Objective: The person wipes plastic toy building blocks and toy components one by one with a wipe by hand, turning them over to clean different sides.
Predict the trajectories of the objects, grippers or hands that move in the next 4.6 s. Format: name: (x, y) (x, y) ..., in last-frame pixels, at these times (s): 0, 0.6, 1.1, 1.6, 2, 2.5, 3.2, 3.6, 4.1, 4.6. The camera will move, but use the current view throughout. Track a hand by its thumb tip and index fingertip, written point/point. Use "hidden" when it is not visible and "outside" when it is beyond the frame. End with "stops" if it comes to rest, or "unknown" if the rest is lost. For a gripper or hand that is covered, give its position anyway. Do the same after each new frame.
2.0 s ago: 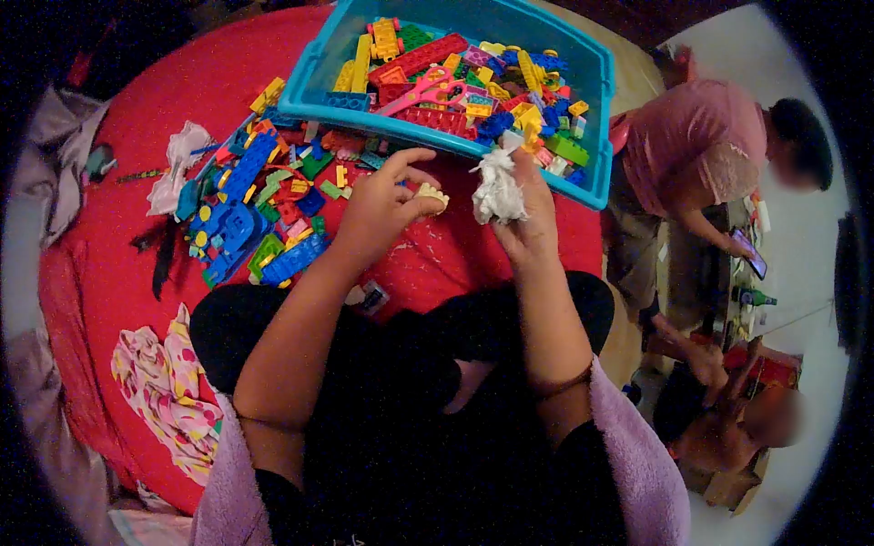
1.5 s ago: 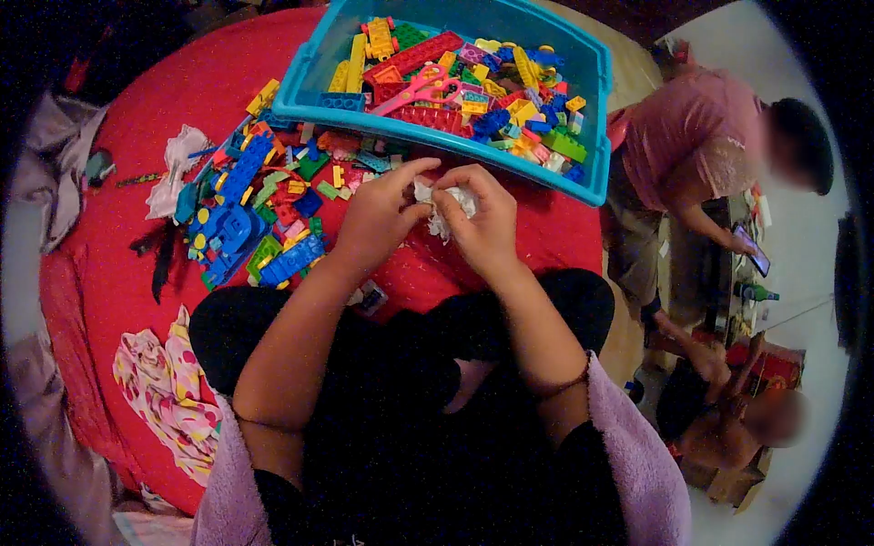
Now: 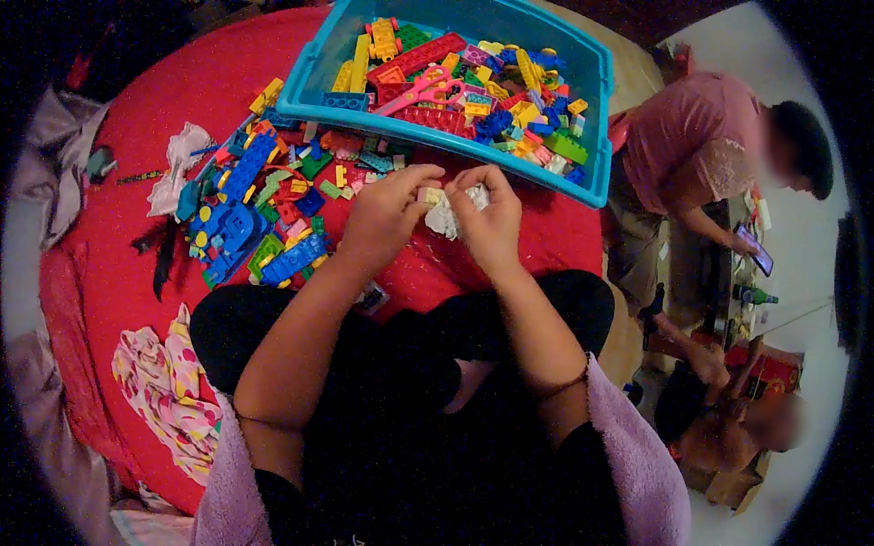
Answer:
crumpled white wipe: (451, 213) (464, 204) (454, 211) (447, 227) (506, 200) (464, 205) (441, 194) (471, 189) (460, 192) (449, 198)
cream building block: (432, 195) (436, 192) (430, 195) (437, 183) (532, 140) hidden hidden hidden hidden hidden
square blue building block: (309, 202) (309, 202) (309, 202) (309, 202) hidden hidden (398, 195) (417, 205) (410, 207) (421, 229)
left hand: (427, 204)/(435, 171) (432, 203)/(436, 170) (428, 201)/(433, 166) (424, 201)/(437, 162) (342, 205)/(341, 187) (357, 189)/(354, 183) (428, 180)/(427, 183) (435, 199)/(436, 182) (446, 200)/(440, 186) (442, 195)/(444, 186)
right hand: (451, 190)/(461, 185) (467, 178)/(476, 177) (451, 190)/(460, 184) (429, 200)/(439, 182) (546, 147)/(490, 137) (471, 192)/(471, 179) (436, 193)/(443, 166) (449, 193)/(472, 168) (461, 190)/(462, 179) (459, 190)/(451, 167)

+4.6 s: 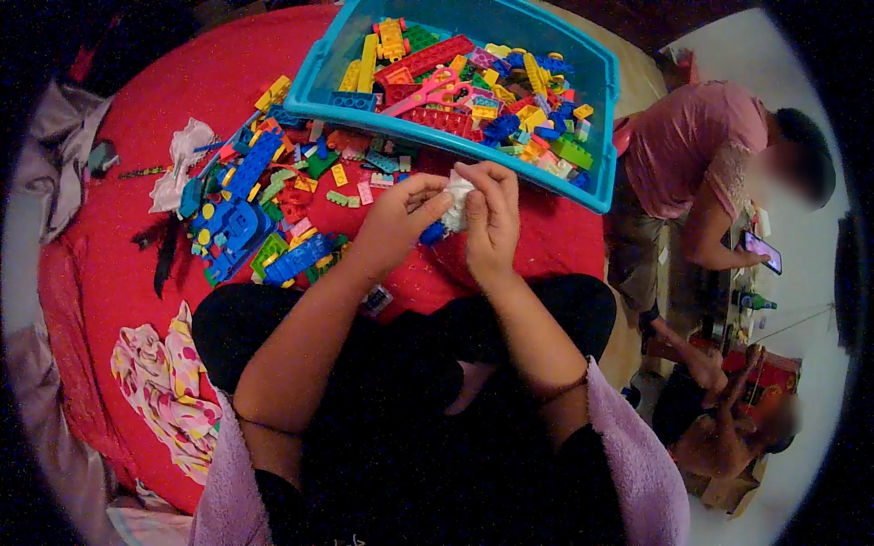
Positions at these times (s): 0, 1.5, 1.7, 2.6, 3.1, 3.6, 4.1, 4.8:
crumpled white wipe: (459, 201) (463, 205) (469, 208) (454, 210) (461, 206) (449, 213) (455, 211) (453, 235)
square blue building block: (433, 232) (436, 192) (444, 194) (427, 183) (436, 190) (431, 189) (434, 189) (438, 191)
left hand: (452, 198)/(453, 189) (432, 175)/(435, 162) (441, 188)/(443, 169) (426, 177)/(432, 168) (430, 174)/(446, 168) (420, 169)/(436, 171) (414, 164)/(435, 168) (409, 161)/(416, 163)
right hand: (468, 193)/(461, 170) (458, 185)/(457, 185) (461, 186)/(468, 187) (440, 202)/(448, 192) (451, 194)/(458, 186) (440, 202)/(445, 194) (453, 193)/(459, 189) (436, 216)/(444, 186)

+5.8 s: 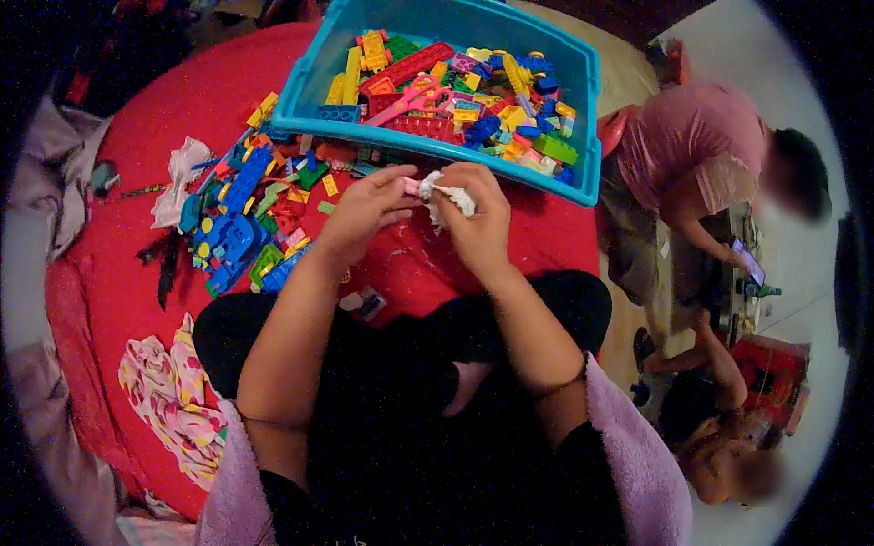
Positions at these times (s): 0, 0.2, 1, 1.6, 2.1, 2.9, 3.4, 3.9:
crumpled white wipe: (448, 199) (440, 202) (449, 200) (453, 204) (447, 205) (448, 208) (438, 224) (469, 198)
small pink building block: (412, 186) (413, 187) (421, 189) (426, 193) (421, 183) (419, 183) (424, 199) hidden
pale green building block: (329, 208) (329, 208) (329, 208) (329, 208) (329, 208) (329, 208) (346, 209) (356, 210)
left hand: (404, 180)/(411, 178) (413, 187)/(424, 178) (412, 181)/(428, 173) (423, 191)/(432, 182) (410, 181)/(424, 173) (404, 176)/(423, 172) (404, 185)/(404, 179) (341, 213)/(341, 205)
right hand: (437, 195)/(442, 180) (424, 203)/(430, 188) (435, 199)/(442, 185) (435, 200)/(443, 188) (429, 204)/(438, 194) (428, 204)/(436, 193) (422, 211)/(427, 197) (471, 168)/(463, 163)

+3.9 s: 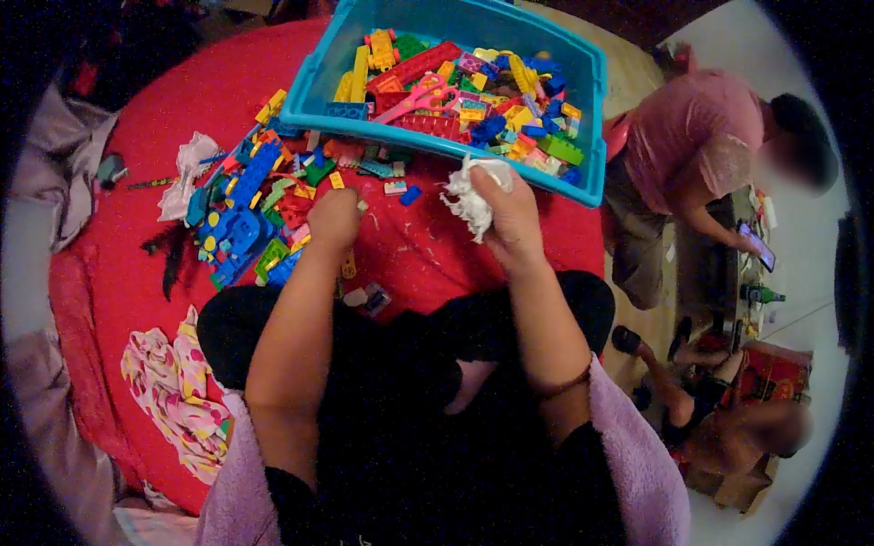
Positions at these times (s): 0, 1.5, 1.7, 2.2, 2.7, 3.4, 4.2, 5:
crumpled white wipe: (474, 195) (457, 198) (452, 203) (447, 208) (445, 214) (464, 198) (452, 197) (446, 208)
pale green building block: (362, 206) (431, 189) (426, 186) (425, 186) (430, 200) hidden hidden hidden
small yellow building block: (336, 180) (336, 180) (336, 180) (336, 180) (336, 180) (373, 181) (423, 185) (424, 192)
left hand: (347, 209)/(347, 202) (429, 192)/(433, 179) (425, 191)/(429, 176) (423, 187)/(431, 174) (420, 193)/(425, 203) (352, 214)/(346, 197) (427, 194)/(432, 170) (424, 188)/(430, 174)
right hand: (476, 166)/(469, 160) (446, 191)/(455, 181) (435, 202)/(444, 187) (431, 205)/(440, 191) (428, 210)/(434, 186) (463, 177)/(461, 170) (443, 187)/(447, 179) (441, 206)/(437, 191)

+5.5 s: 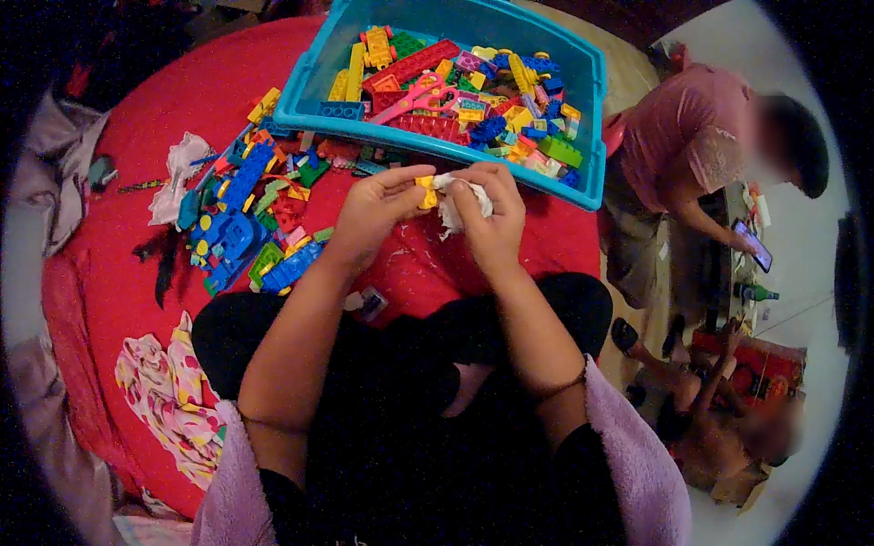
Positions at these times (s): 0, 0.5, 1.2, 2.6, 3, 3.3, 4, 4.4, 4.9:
crumpled white wipe: (462, 203) (457, 205) (457, 207) (435, 238) (479, 191) (470, 201) (459, 202) (455, 212) (453, 201)
small blue building block: hidden hidden hidden hidden (410, 200) (411, 233) (438, 183) (434, 181) (425, 192)
left hand: (423, 191)/(428, 174) (424, 193)/(431, 174) (421, 190)/(424, 170) (418, 182)/(431, 169) (398, 211)/(412, 189) (397, 241)/(406, 220) (436, 189)/(446, 165) (431, 197)/(439, 171) (436, 198)/(440, 175)
right hand: (455, 190)/(460, 179) (446, 201)/(449, 184) (448, 207)/(444, 186) (420, 212)/(419, 208) (483, 169)/(474, 155) (472, 181)/(468, 168) (449, 196)/(455, 175) (442, 211)/(448, 191) (443, 207)/(443, 184)

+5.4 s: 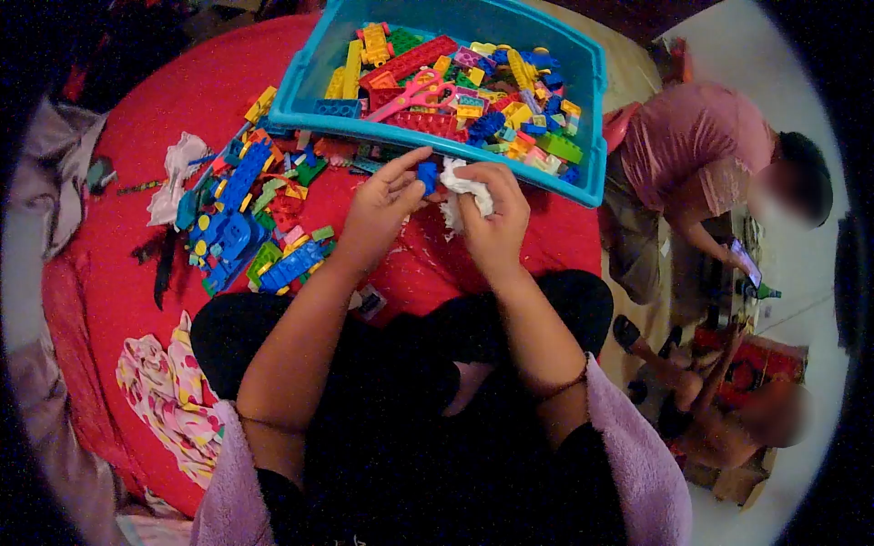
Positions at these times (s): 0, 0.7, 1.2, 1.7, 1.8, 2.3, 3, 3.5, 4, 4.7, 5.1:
crumpled white wipe: (463, 194) (446, 205) (447, 228) (472, 196) (463, 204) (449, 199) (455, 205) (456, 210) (463, 203) (456, 213) (442, 229)
pastel blue, pink and cream block stack: hidden hidden hidden (401, 208) (412, 195) (417, 179) (426, 184) (427, 187) (438, 191) (426, 182) (421, 178)
left hand: (424, 184)/(431, 155) (419, 184)/(424, 161) (416, 177)/(426, 168) (397, 221)/(403, 199) (414, 213)/(416, 189) (427, 191)/(420, 155) (427, 198)/(430, 174) (429, 200)/(434, 175) (435, 204)/(441, 180) (423, 190)/(426, 167) (415, 188)/(419, 165)
right hand: (460, 192)/(462, 173) (446, 207)/(443, 190) (432, 199)/(429, 199) (474, 169)/(469, 158) (463, 186)/(456, 169) (436, 194)/(437, 178) (438, 204)/(448, 189) (438, 199)/(445, 183) (455, 187)/(464, 178) (446, 190)/(452, 184) (426, 200)/(430, 191)

